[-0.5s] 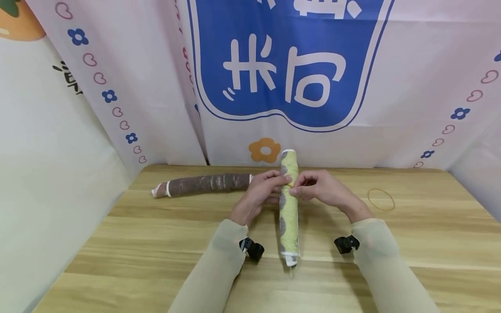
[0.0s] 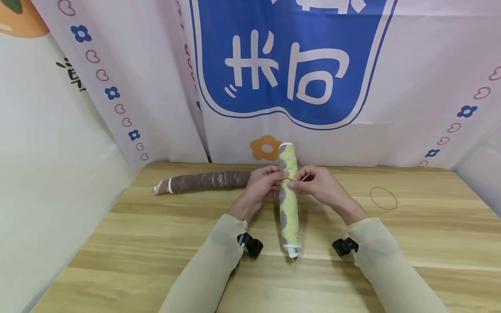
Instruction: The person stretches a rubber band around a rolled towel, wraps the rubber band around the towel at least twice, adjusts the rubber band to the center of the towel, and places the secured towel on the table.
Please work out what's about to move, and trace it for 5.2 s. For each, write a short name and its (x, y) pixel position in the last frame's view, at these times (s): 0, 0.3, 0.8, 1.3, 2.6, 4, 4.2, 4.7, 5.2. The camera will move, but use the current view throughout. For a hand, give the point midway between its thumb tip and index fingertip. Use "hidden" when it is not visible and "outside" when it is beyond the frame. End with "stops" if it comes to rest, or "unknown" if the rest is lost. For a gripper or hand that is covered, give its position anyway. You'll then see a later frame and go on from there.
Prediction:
yellow rolled towel with gray spots: (289, 198) (286, 194) (281, 192) (288, 192) (286, 188) (287, 185) (287, 185) (285, 179) (282, 184)
thin yellow rubber band: (291, 180) (289, 177) (280, 181) (288, 178) (284, 178) (283, 176) (283, 175) (285, 167) (283, 174)
left hand: (280, 172) (279, 168) (274, 165) (279, 166) (276, 162) (271, 161) (272, 159) stops
right hand: (285, 184) (284, 182) (277, 186) (280, 183) (278, 183) (276, 183) (277, 183) (284, 169) (278, 178)

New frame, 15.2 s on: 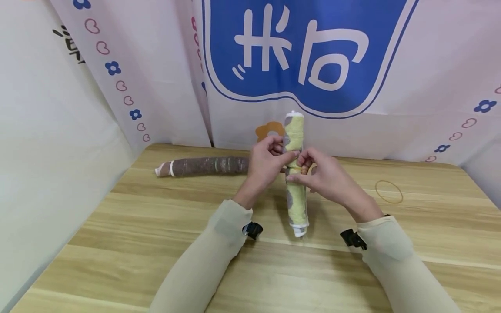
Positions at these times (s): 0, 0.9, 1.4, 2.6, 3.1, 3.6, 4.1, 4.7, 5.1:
yellow rolled towel with gray spots: (295, 173) (293, 169) (296, 169) (291, 154) (287, 152) (288, 157) (286, 163) (291, 156) (290, 157)
thin yellow rubber band: (295, 168) (294, 167) (295, 168) (290, 162) (288, 162) (290, 159) (289, 158) (293, 161) (290, 165)
right hand: (289, 171) (292, 170) (288, 176) (287, 166) (286, 166) (290, 159) (288, 163) (291, 165) (287, 170)

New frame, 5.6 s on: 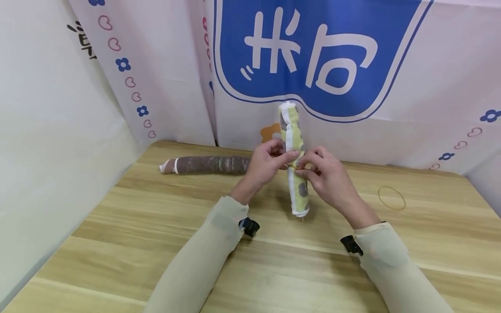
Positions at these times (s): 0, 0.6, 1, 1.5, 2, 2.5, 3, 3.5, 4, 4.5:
yellow rolled towel with gray spots: (295, 161) (294, 155) (290, 148) (290, 145) (294, 146) (297, 144) (307, 136) (320, 138) (333, 143) (347, 149)
thin yellow rubber band: (296, 169) (297, 160) (296, 155) (299, 151) (304, 154) (307, 151) (317, 144) (330, 145) (344, 147) (357, 152)
left hand: (287, 150) (286, 145) (279, 141) (279, 143) (281, 146) (284, 148) (283, 149) (271, 155) (256, 152) (241, 155)
right hand: (291, 170) (298, 160) (295, 160) (301, 159) (305, 160) (310, 157) (319, 152) (332, 152) (347, 152) (358, 155)

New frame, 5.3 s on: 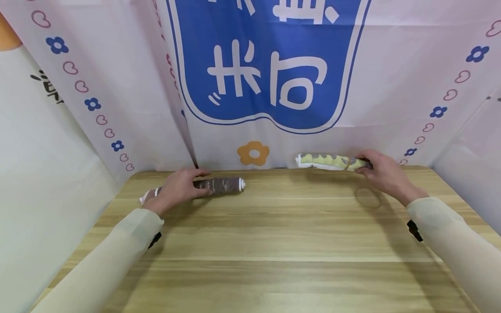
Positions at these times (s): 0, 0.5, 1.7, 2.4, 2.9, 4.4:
yellow rolled towel with gray spots: (340, 163) (348, 167) (352, 170) (353, 172) stops
thin yellow rubber band: (348, 163) (356, 168) (359, 171) stops
right hand: (348, 166) (354, 168) (359, 170) (360, 171) (359, 171) (362, 190)

